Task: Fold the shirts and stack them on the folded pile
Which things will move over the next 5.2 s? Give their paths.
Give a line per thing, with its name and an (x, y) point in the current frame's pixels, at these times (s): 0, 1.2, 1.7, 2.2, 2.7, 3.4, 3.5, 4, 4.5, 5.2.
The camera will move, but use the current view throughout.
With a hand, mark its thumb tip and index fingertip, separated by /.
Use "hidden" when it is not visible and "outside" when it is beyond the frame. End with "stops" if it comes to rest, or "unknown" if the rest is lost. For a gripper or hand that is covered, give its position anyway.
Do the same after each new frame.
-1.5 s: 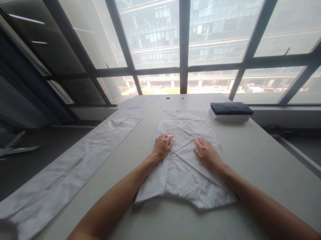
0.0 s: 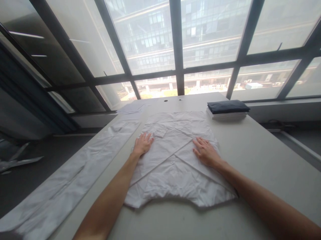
left hand: (152, 139)/(150, 134) (186, 151)/(185, 141) (134, 134)/(136, 134) unknown
right hand: (194, 149)/(193, 141) (191, 155)/(191, 159) (191, 155)/(191, 159) (191, 155)/(190, 158) (188, 160)/(188, 159) (232, 152)/(232, 155) (241, 157)/(240, 157) (196, 150)/(195, 149) (215, 149)/(215, 150) (255, 150)/(251, 143)

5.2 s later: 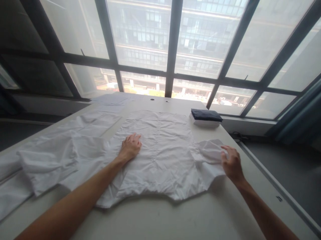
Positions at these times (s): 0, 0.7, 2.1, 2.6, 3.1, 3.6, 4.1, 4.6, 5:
white long-sleeved shirt: (156, 149) (156, 150) (163, 135) (162, 135) (162, 137) stops
left hand: (139, 142)/(140, 136) (139, 142)/(139, 136) (149, 142)/(150, 137) (150, 154)/(151, 146) (156, 153)/(158, 151) (162, 162)/(167, 153) (161, 156)/(162, 145) stops
right hand: (223, 153)/(221, 147) (234, 148)/(233, 144) (181, 142)/(179, 139) (176, 156)/(174, 146) (176, 151)/(171, 150) (169, 157)/(168, 148) (170, 156)/(169, 147) (191, 138)/(185, 136) (220, 136)/(216, 134)

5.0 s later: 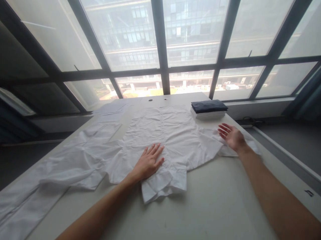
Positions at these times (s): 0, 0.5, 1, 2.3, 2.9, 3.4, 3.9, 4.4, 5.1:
white long-sleeved shirt: (161, 140) (162, 139) hidden (162, 139) (163, 139) (162, 140) (162, 140) (163, 140) (165, 152)

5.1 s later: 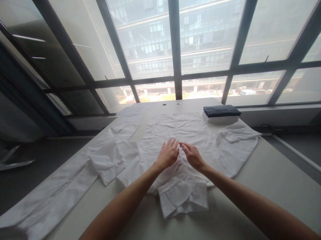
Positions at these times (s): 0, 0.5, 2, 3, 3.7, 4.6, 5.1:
left hand: (177, 151)/(178, 143) (178, 151)/(177, 143) (152, 138)/(154, 136) (175, 150)/(173, 142) (174, 151)/(173, 142) unknown
right hand: (181, 147)/(176, 145) (213, 133)/(204, 131) (212, 135)/(207, 134) (184, 153)/(184, 144) (200, 144)/(203, 138) (193, 150)/(193, 143) unknown

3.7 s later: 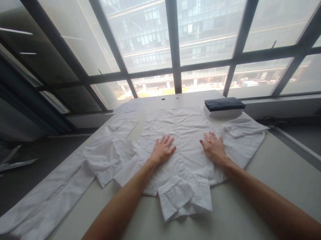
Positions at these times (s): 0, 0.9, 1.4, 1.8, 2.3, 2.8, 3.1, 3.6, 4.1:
right hand: (202, 139)/(204, 133) (194, 146)/(194, 138) unknown

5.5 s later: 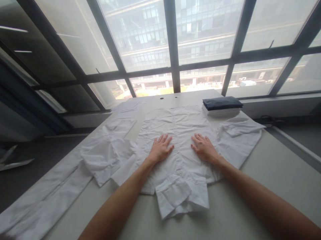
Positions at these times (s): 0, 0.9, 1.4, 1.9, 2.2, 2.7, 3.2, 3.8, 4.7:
white long-sleeved shirt: (177, 145) (178, 145) (178, 155) stops

